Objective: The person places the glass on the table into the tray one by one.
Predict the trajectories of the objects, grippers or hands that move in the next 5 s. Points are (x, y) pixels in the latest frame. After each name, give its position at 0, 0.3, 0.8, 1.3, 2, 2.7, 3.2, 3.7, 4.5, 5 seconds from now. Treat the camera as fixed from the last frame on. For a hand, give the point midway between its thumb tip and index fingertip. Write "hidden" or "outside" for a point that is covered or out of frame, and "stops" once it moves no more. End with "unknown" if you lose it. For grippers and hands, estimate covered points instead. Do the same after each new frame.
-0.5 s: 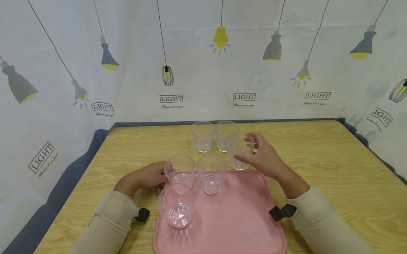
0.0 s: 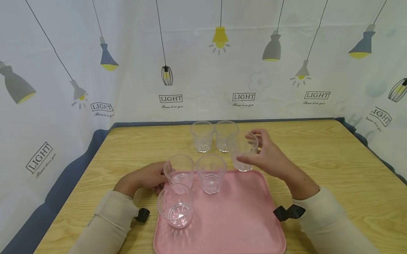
clear plastic glass: (243, 152) (246, 153) (243, 172) (234, 181) (221, 191) (218, 197) (216, 202) (216, 203) stops
right hand: (243, 144) (244, 145) (238, 162) (229, 174) (218, 186) (216, 194) (214, 195) (214, 196) (212, 197) (211, 198)

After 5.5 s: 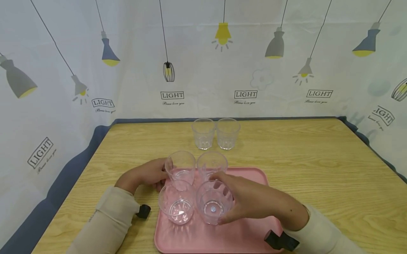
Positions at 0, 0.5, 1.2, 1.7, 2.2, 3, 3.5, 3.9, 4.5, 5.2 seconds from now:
right hand: (212, 195) (213, 195) (211, 192) (214, 191) (221, 182) (225, 162) (230, 149) (230, 142) (231, 129) (228, 125)

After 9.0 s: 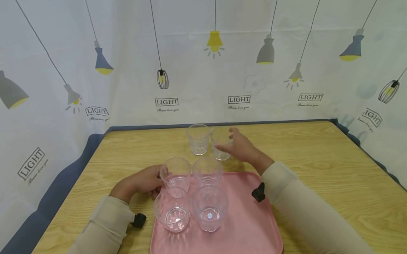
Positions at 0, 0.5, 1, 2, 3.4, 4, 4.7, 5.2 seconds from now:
clear plastic glass: (222, 144) (223, 145) (226, 146) (233, 151) (241, 171) (241, 174) stops
right hand: (222, 137) (222, 138) (225, 138) (232, 143) (238, 162) (238, 165) stops

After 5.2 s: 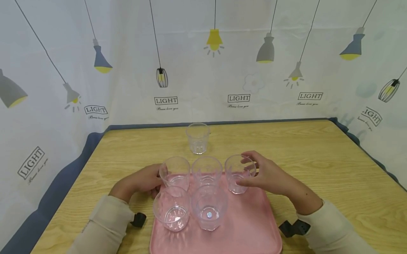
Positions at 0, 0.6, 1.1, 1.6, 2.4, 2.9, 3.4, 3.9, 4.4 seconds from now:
right hand: (238, 165) (236, 165) (236, 165) (236, 165) (237, 165) (237, 157) (229, 143) (223, 133) (215, 129)

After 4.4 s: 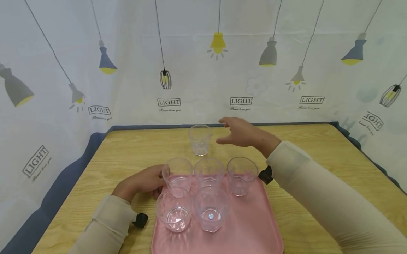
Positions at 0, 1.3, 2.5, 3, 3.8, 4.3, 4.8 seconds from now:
clear plastic glass: (200, 140) (199, 139) (200, 140) (203, 143) (212, 145) (227, 134) (242, 131)
right hand: (217, 131) (201, 132) (200, 134) (203, 138) (210, 137) (225, 127) (241, 124)

